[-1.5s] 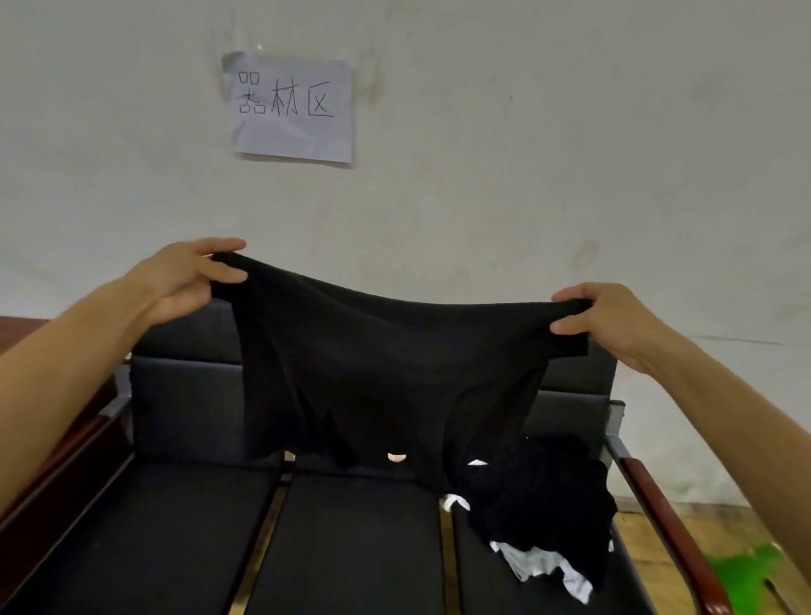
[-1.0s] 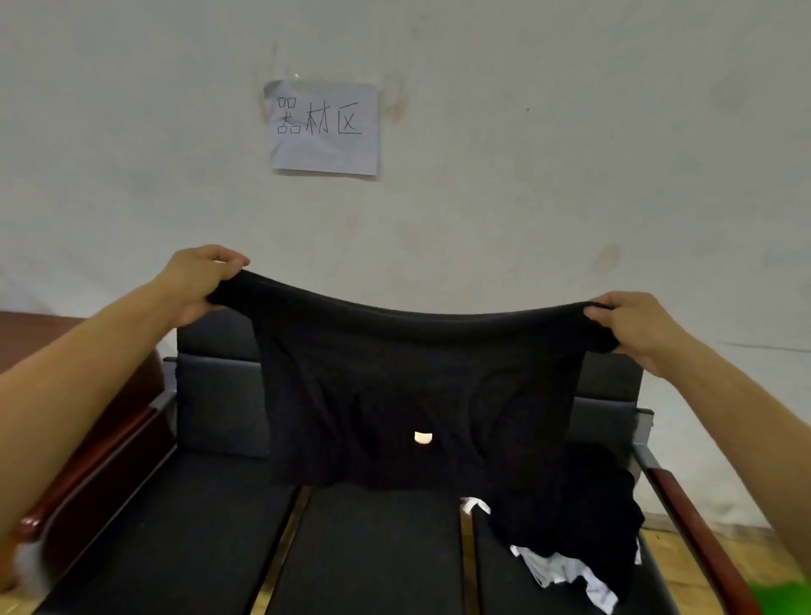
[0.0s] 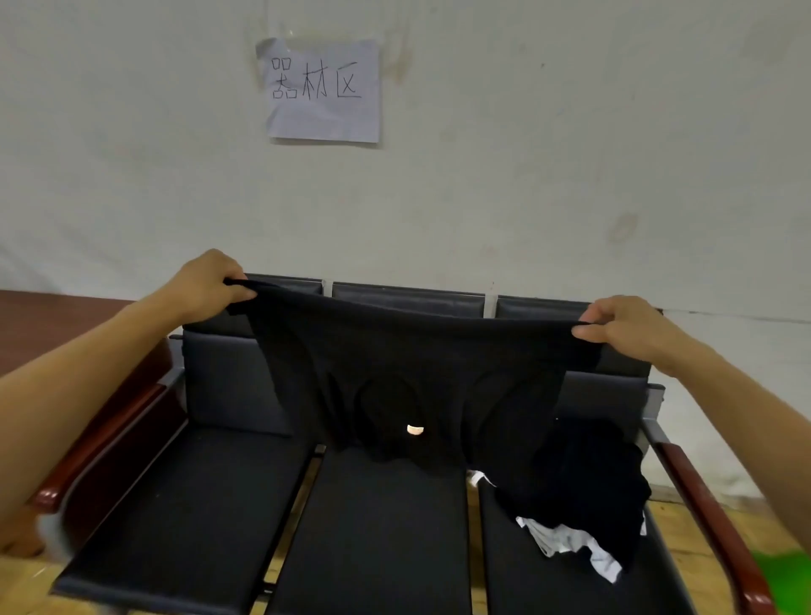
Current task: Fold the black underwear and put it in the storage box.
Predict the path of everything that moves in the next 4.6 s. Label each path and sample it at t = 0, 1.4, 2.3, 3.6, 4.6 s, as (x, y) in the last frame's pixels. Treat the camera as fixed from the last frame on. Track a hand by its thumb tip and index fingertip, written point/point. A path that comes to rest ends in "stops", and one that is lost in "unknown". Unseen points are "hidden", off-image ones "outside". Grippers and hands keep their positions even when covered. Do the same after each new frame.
black tank top with white label: (408, 383) (384, 496) (377, 530) (385, 530) (387, 421)
left hand: (251, 289)/(240, 299) (336, 436)/(337, 435) (290, 535)/(298, 533) (375, 515)/(358, 509) (371, 401)/(368, 400)
right hand: (571, 330)/(576, 332) (451, 458)/(451, 456) (462, 603)/(447, 579) (400, 531)/(411, 538) (415, 402)/(412, 400)

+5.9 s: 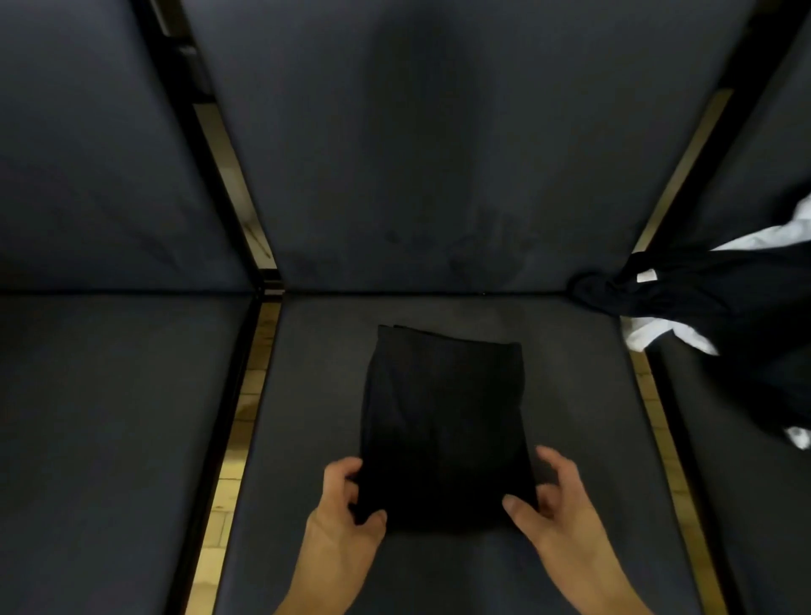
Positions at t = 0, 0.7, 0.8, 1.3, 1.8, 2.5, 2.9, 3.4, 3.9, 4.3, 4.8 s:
black tank top with white label: (446, 429) hidden hidden hidden hidden hidden hidden hidden outside outside outside

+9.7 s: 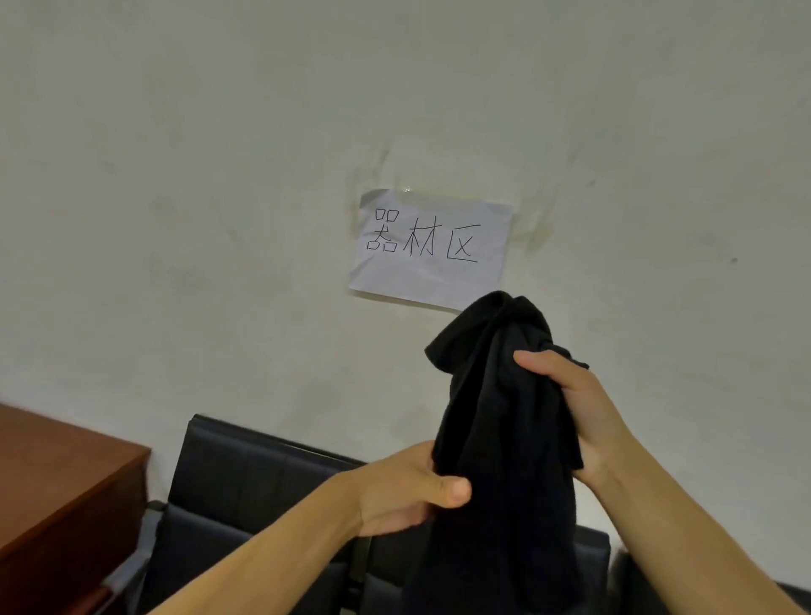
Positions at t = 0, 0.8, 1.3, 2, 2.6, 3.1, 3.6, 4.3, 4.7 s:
black undershirt: (507, 463) (471, 518) (473, 538) (485, 609) outside outside outside outside outside
left hand: (492, 488)/(507, 453) (321, 291)/(337, 301) (323, 315)/(321, 309) (302, 423)/(320, 412) (351, 469)/(361, 456) (408, 552)/(409, 556) outside outside outside
right hand: (520, 372)/(477, 364) (683, 561)/(643, 549) (698, 495)/(685, 490) (737, 544)/(729, 548) outside outside outside outside outside

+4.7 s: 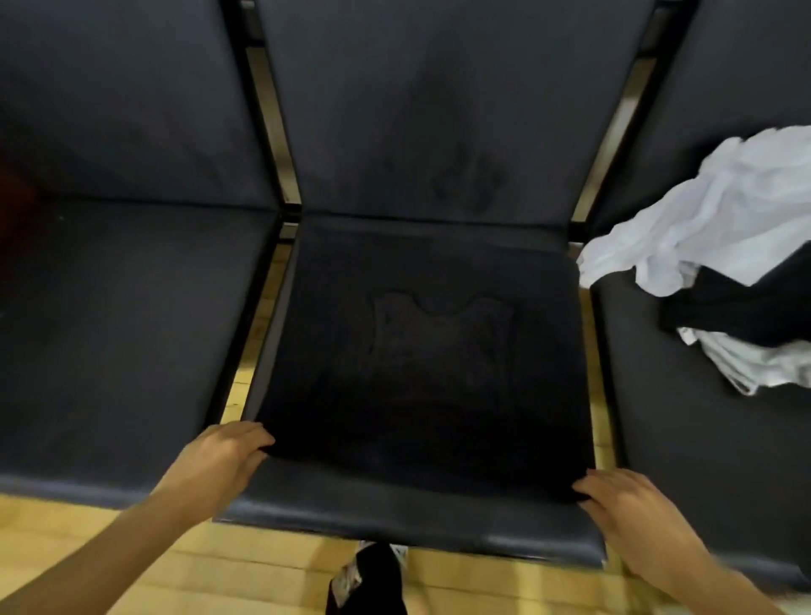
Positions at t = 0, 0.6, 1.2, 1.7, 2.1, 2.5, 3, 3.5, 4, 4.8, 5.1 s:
black undershirt: (431, 361) (431, 273) (431, 264) (425, 266) (403, 316) (390, 327) (377, 341) outside hidden (411, 187) (402, 304)
left hand: (247, 479)/(264, 455) (299, 231)/(306, 233) (313, 212)/(316, 218) (400, 274)/(390, 268) (355, 309)/(329, 280) (366, 333)/(360, 332) (343, 339)/(347, 330) unknown
right hand: (590, 530)/(586, 527) (572, 253)/(574, 257) (562, 241)/(561, 243) (450, 241)/(443, 226) (441, 350)/(472, 324) (419, 334)/(443, 340) (408, 353)/(414, 348) outside unknown

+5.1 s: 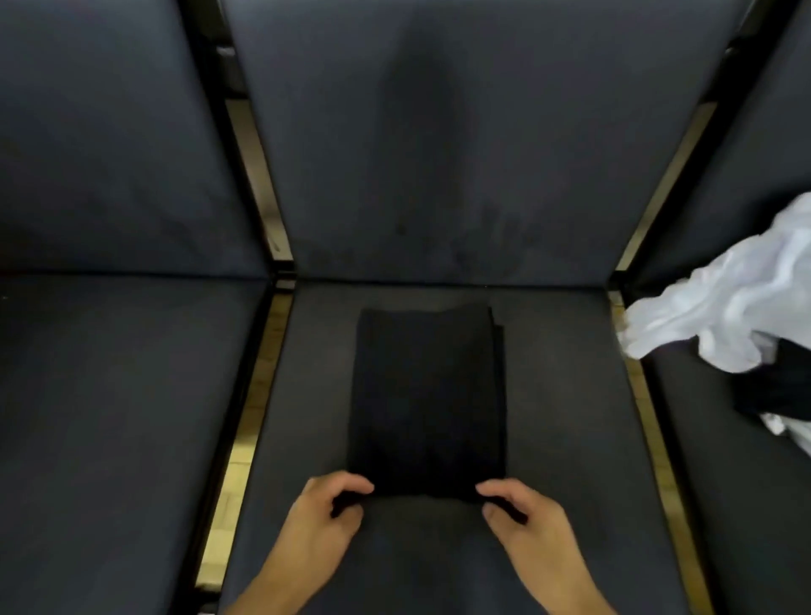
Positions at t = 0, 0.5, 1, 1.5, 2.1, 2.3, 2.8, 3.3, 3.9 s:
black undershirt: (428, 403) (430, 415) (439, 426) hidden hidden outside outside outside outside
left hand: (360, 512)/(384, 480) (368, 492)/(358, 480) (366, 478)/(360, 446) unknown
right hand: (479, 516)/(466, 500) (489, 509)/(498, 511) (513, 510)/(516, 455) unknown

